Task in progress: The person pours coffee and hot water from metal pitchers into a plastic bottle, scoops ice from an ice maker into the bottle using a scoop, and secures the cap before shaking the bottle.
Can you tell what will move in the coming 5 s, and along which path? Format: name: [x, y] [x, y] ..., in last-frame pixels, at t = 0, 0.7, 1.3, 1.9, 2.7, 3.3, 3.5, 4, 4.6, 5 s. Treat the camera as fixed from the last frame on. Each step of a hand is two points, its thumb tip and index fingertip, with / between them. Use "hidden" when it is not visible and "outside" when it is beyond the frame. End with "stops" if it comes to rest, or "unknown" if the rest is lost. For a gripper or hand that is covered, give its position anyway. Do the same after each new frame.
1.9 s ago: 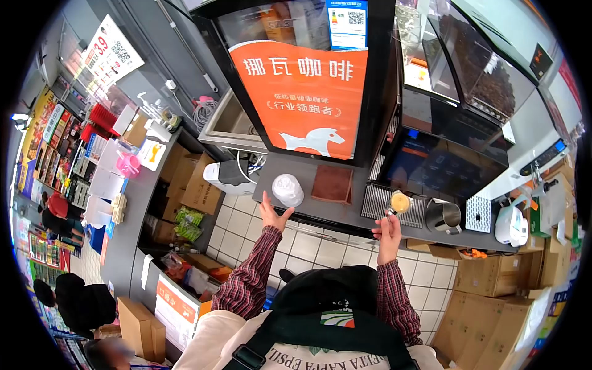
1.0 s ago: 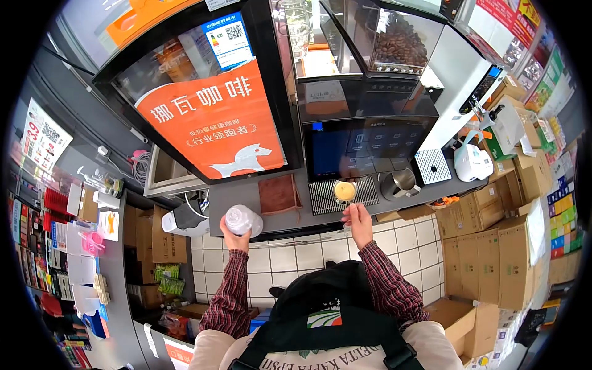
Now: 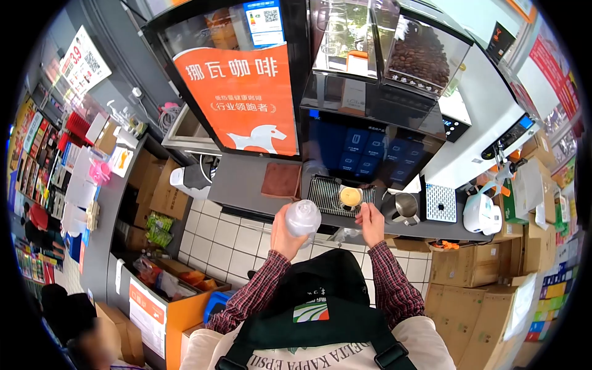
clear plastic bottle: [302, 220] [310, 231] [303, 240] [301, 243] hidden hidden hidden [300, 246] stops
small metal pitcher with long handle: [351, 198] [342, 227] [329, 235] [323, 236] [322, 235] [321, 238] stops
left hand: [308, 232]/[289, 205] [310, 244]/[298, 215] [305, 251]/[292, 225] [303, 254]/[290, 227] unknown
right hand: [364, 204]/[361, 214] [361, 222]/[370, 226] [345, 228]/[354, 229] [340, 229]/[350, 229] [339, 229]/[348, 228] unknown

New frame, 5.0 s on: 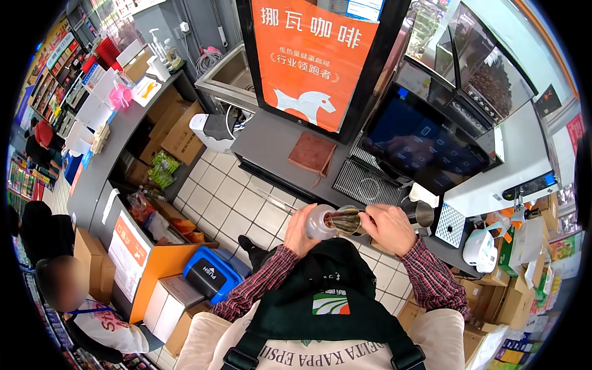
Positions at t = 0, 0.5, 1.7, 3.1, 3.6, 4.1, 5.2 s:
clear plastic bottle: [321, 222] [321, 223] [319, 226] [316, 229] [318, 230] [313, 229] [307, 229]
small metal pitcher with long handle: [348, 220] [347, 220] [342, 223] [336, 226] [333, 227] hidden [339, 224]
left hand: [323, 234]/[314, 204] [325, 234]/[315, 205] [324, 236]/[314, 209] [323, 240]/[313, 212] [325, 240]/[315, 213] [323, 239]/[313, 209] [315, 241]/[302, 212]
right hand: [363, 216]/[372, 218] [360, 215]/[372, 217] [350, 221]/[364, 220] [339, 221]/[353, 221] [330, 222]/[344, 221] [320, 219]/[324, 216] [356, 221]/[366, 226]

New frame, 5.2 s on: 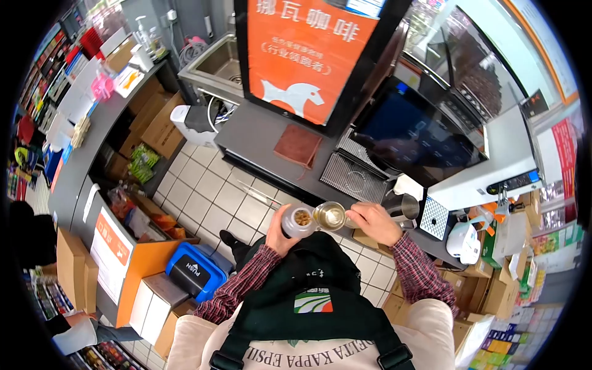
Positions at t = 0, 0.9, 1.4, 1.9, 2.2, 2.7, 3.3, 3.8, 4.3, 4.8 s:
clear plastic bottle: [298, 222] [255, 143] [257, 137] stops
small metal pitcher with long handle: [330, 216] [366, 227] [378, 253] [443, 252] [471, 240] [471, 234] [488, 217] [483, 216] [473, 218] [472, 226]
left hand: [304, 234]/[291, 205] [262, 153]/[242, 132] [262, 148]/[244, 125] [303, 220]/[300, 207] [442, 249]/[446, 243] [466, 245]/[463, 243] [484, 220]/[481, 230] [479, 215]/[475, 225] [470, 217]/[464, 225] [469, 216]/[464, 224]
right hand: [348, 213]/[357, 218] [382, 242]/[375, 256] [392, 270]/[378, 283] [449, 268]/[439, 276] [477, 254]/[468, 262] [471, 251]/[470, 248] [527, 202]/[538, 194] [525, 202]/[536, 189] stops

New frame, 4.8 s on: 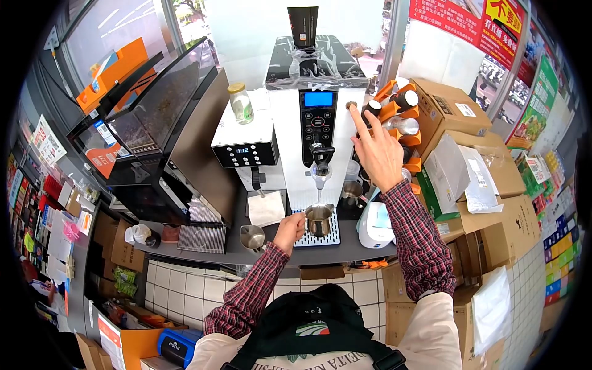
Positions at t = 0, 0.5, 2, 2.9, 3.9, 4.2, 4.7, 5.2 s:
small metal pitcher with long handle: [318, 219] [318, 201] [136, 253] [111, 231] [127, 237] [121, 238] [122, 235] [123, 233]
left hand: [302, 212]/[297, 225] [306, 210]/[302, 222] [134, 265]/[142, 273] [110, 244]/[115, 249] [126, 246]/[130, 252] [121, 246]/[126, 252] [118, 235]/[123, 242] [119, 229]/[123, 237]
right hand: [358, 138]/[356, 107] [355, 141]/[354, 106] [182, 287]/[177, 281] [157, 283]/[156, 278] [166, 291]/[165, 285] [167, 290]/[166, 285] [173, 291]/[173, 285] [176, 292]/[177, 286]

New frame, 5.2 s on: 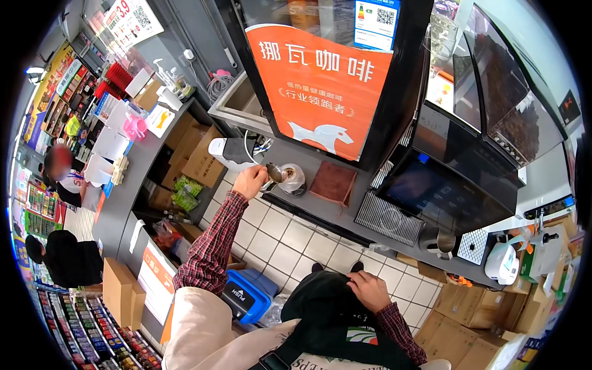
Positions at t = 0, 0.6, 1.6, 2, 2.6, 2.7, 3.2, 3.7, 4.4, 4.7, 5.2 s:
small metal pitcher with long handle: [271, 175] [272, 175] [272, 173] [276, 171] [317, 196] [324, 201] [364, 225] [399, 220] stops
ice maker door with white inner flap: [307, 219] [307, 219] [307, 219] [307, 219] [307, 219] [307, 219] [307, 219] [307, 219] [304, 217] [298, 230] [303, 246]
left hand: [265, 168]/[263, 179] [271, 166]/[268, 172] [276, 162]/[270, 165] [282, 160]/[275, 162] [301, 164]/[288, 163] [297, 165]/[285, 164] [350, 231]/[351, 240] [393, 232]/[388, 228] [311, 216]/[301, 218] [300, 239]/[296, 240] [288, 271]/[293, 274]
right hand: [349, 284]/[351, 276] [353, 285]/[356, 277] [361, 281]/[363, 274] [362, 280]/[364, 272] [364, 280]/[366, 272] [363, 280]/[365, 272] [362, 290]/[364, 282] [375, 299]/[377, 291] [332, 251]/[331, 240] [314, 265]/[310, 256] [323, 257]/[320, 251]

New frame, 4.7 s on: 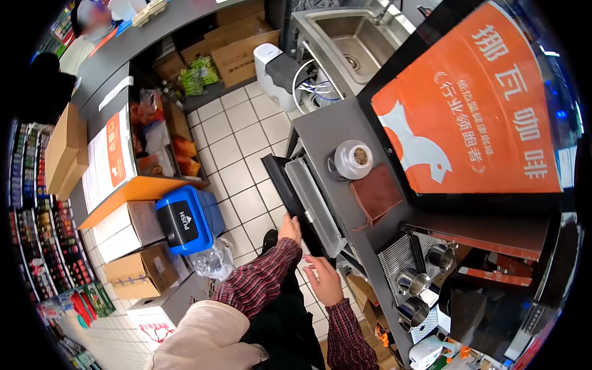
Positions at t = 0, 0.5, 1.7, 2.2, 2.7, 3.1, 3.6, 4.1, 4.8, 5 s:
clear plastic bottle: [351, 161] [351, 161] [351, 161] [351, 161] [351, 161] [351, 161] [351, 164] [283, 206] [300, 206] [299, 206]
ice maker door with white inner flap: [301, 207] [286, 218] [282, 216] [281, 218] [281, 218] [283, 212] stops
metal ice scoop: hidden hidden [328, 162] [326, 178] [327, 169] [321, 202] [324, 223] [324, 244] [318, 238] [318, 238]
left hand: [295, 216]/[287, 212] [254, 233]/[255, 236] [253, 237]/[256, 235] [252, 239]/[255, 236] [253, 237]/[256, 235] [262, 211]/[257, 199] [355, 183]/[347, 172] [288, 227]/[281, 211] [300, 224]/[294, 210] [296, 224]/[295, 205]
right hand: [305, 269]/[308, 257] [308, 253]/[307, 244] [335, 180]/[340, 178] [329, 190]/[331, 195] [330, 185]/[328, 190] [323, 222]/[320, 226] [328, 243]/[326, 244] [330, 265]/[329, 266] [330, 260]/[331, 264] [330, 260]/[330, 264]

